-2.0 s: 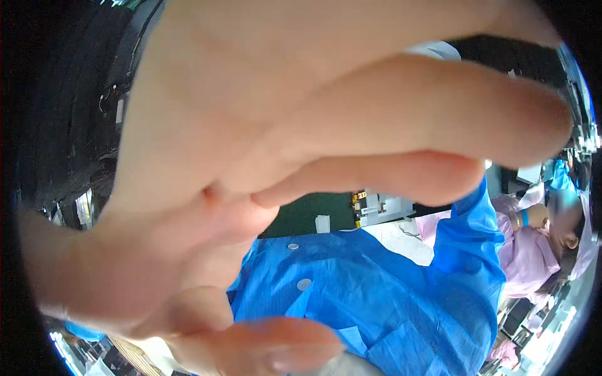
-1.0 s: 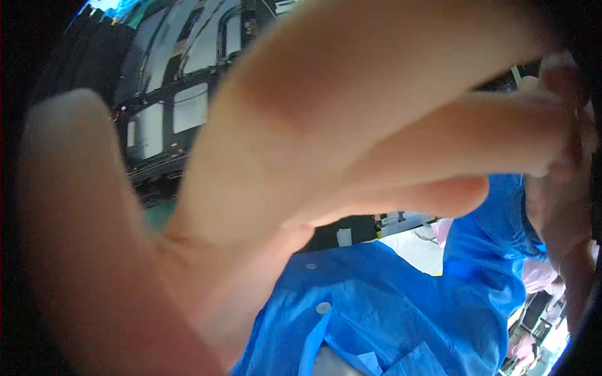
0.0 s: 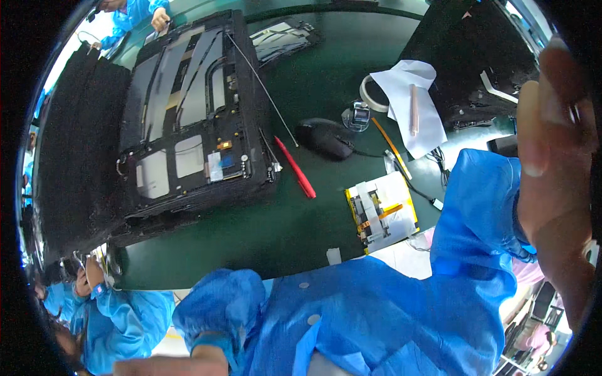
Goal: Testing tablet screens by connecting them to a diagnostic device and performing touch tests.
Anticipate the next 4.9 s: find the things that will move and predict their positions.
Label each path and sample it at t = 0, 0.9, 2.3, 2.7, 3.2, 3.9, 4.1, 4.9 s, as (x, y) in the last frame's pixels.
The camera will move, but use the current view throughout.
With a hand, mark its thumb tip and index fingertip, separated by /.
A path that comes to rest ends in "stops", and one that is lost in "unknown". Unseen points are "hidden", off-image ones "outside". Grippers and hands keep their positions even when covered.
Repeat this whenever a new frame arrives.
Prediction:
black tablet screen panel with flex cables: (183, 108) (183, 108) (183, 108) (183, 108) (193, 96) outside (271, 324) (277, 254)

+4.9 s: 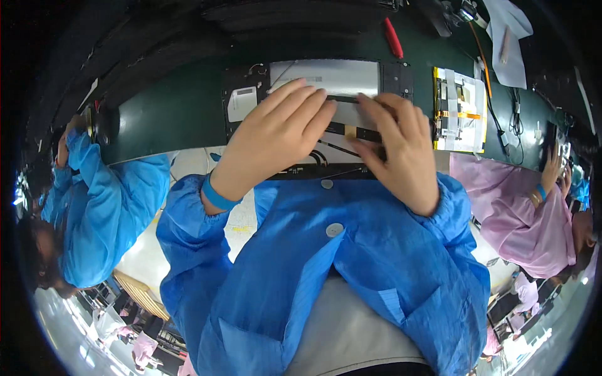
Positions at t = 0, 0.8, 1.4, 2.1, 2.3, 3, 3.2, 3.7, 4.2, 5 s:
black tablet screen panel with flex cables: (325, 115) (316, 118) (299, 116) (300, 108) (294, 109) (325, 191) (322, 124) (323, 110) (313, 100) (313, 100)
clear protective film: hidden hidden hidden hidden hidden (325, 192) (322, 124) (323, 110) (313, 100) (313, 100)
left hand: (311, 130)/(330, 103) (229, 116)/(222, 91) (195, 91)/(194, 67) (185, 100)/(188, 83) (144, 135)/(149, 115) (202, 283)/(200, 315) (207, 171)/(219, 167) (296, 157)/(312, 104) (423, 98)/(415, 94) (403, 93)/(394, 90)
right hand: (365, 145)/(369, 103) (408, 143)/(405, 137) (388, 166)/(387, 148) (411, 180)/(399, 164) (395, 184)/(397, 170) (458, 129)/(446, 115) (426, 139)/(415, 120) (413, 116)/(415, 95) (453, 129)/(460, 109) (446, 129)/(453, 110)

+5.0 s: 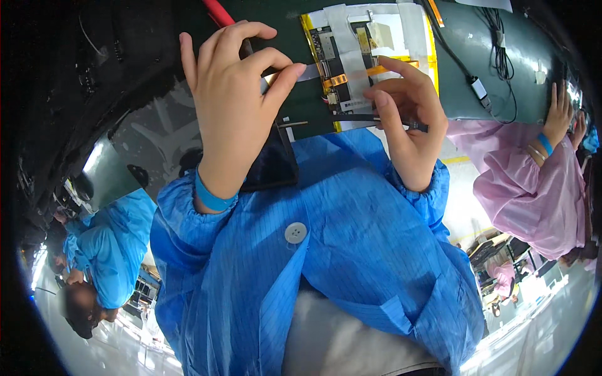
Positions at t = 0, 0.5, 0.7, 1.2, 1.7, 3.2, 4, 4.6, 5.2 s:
left hand: (293, 67)/(280, 69) (298, 71)/(289, 67) (299, 70)/(290, 65) (351, 132)/(356, 95) (324, 121)/(330, 114) (299, 91)/(295, 86) (254, 187)/(222, 150) (259, 206)/(252, 195) (126, 177)/(117, 163)
right hand: (377, 96)/(384, 64) (346, 101)/(336, 75) (343, 103)/(332, 78) (397, 131)/(408, 111) (351, 117)/(353, 99) (357, 119)/(343, 87) (397, 41)/(378, 16) (408, 31)/(385, 7) (281, 174)/(247, 153)

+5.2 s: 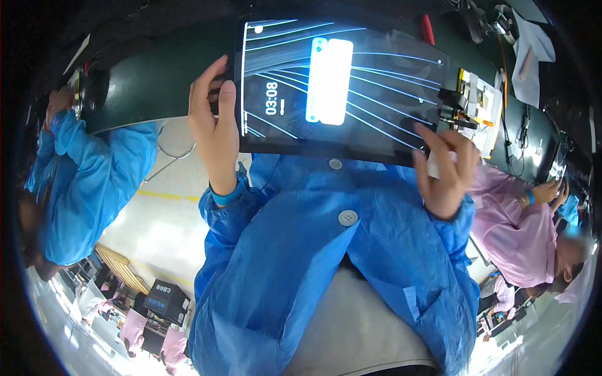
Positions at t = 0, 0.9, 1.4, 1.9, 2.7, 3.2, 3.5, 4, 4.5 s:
clear protective film: (340, 89) (338, 89) (343, 82) (351, 74) (345, 89) (339, 138) (366, 102) (394, 108) (412, 118)
left hand: (227, 82)/(222, 62) (271, 124)/(234, 72) (255, 25)/(251, 7) (290, 190)/(294, 191) (198, 52)/(213, 31) (204, 56)/(212, 45) (298, 132)/(307, 113) (236, 53)/(246, 32) (207, 54)/(232, 25)
right hand: (416, 155)/(421, 127) (383, 168)/(375, 147) (428, 153)/(425, 139) (449, 105)/(451, 82) (398, 151)/(403, 132) (360, 212)/(339, 191) (469, 141)/(492, 98) (482, 116)/(470, 102) (468, 106)/(468, 104)

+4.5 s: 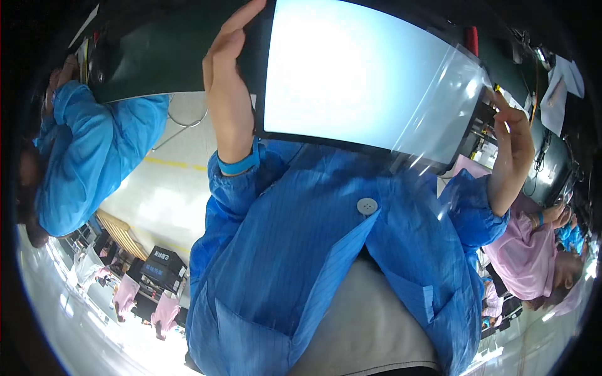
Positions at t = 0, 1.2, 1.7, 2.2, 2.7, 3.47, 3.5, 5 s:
clear protective film: (437, 118) (436, 114) (393, 94) (398, 95) (263, 65) (420, 99) stops
grey cable with metal plug: hidden hidden hidden hidden hidden (454, 163) (452, 169) (545, 200)
left hand: (229, 25)/outside (223, 35)/(243, 9) (306, 92)/(319, 62) (328, 107)/(335, 64) (184, 84)/(169, 55) (385, 94)/(400, 85) (379, 88)/(396, 86) (416, 69)/(440, 15)
right hand: (498, 120)/(498, 118) (483, 140)/(495, 136) (464, 65)/(478, 36) (452, 127)/(447, 92) (514, 190)/(511, 153) (470, 173)/(464, 167) (471, 177)/(467, 172) (542, 202)/(534, 191)

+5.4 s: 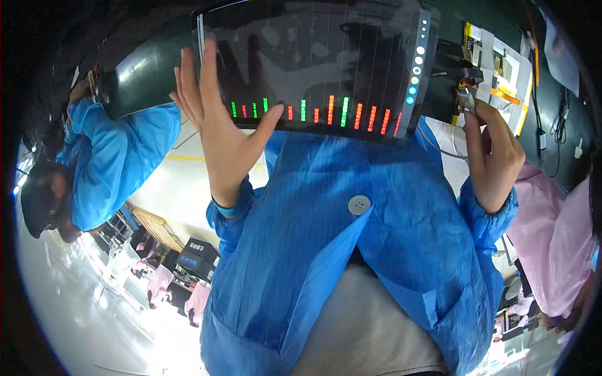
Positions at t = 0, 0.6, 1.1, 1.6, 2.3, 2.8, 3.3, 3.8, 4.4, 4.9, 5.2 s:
black tablet screen panel with flex cables: (315, 66) (304, 61) (307, 68) (296, 65) (290, 57) (284, 50) (297, 64) (289, 68) (297, 58) (271, 51) (272, 49)
grey cable with metal plug: (467, 102) (422, 89) (416, 98) (419, 101) (400, 102) (404, 112) (413, 112) (406, 97) (400, 100) (398, 105) (398, 106)
left hand: (282, 108)/(214, 49) (203, 73)/(189, 43) (210, 76)/(190, 39) (407, 79)/(415, 4) unknown
right hand: (467, 118)/(473, 105) (432, 109)/(439, 98) (432, 117)/(430, 102) (432, 117)/(437, 103) (421, 118)/(419, 102) (425, 129)/(424, 112) (416, 137)/(426, 129) (417, 118)/(427, 103) (420, 118)/(419, 104) (419, 121)/(415, 101) (423, 129)/(413, 102)

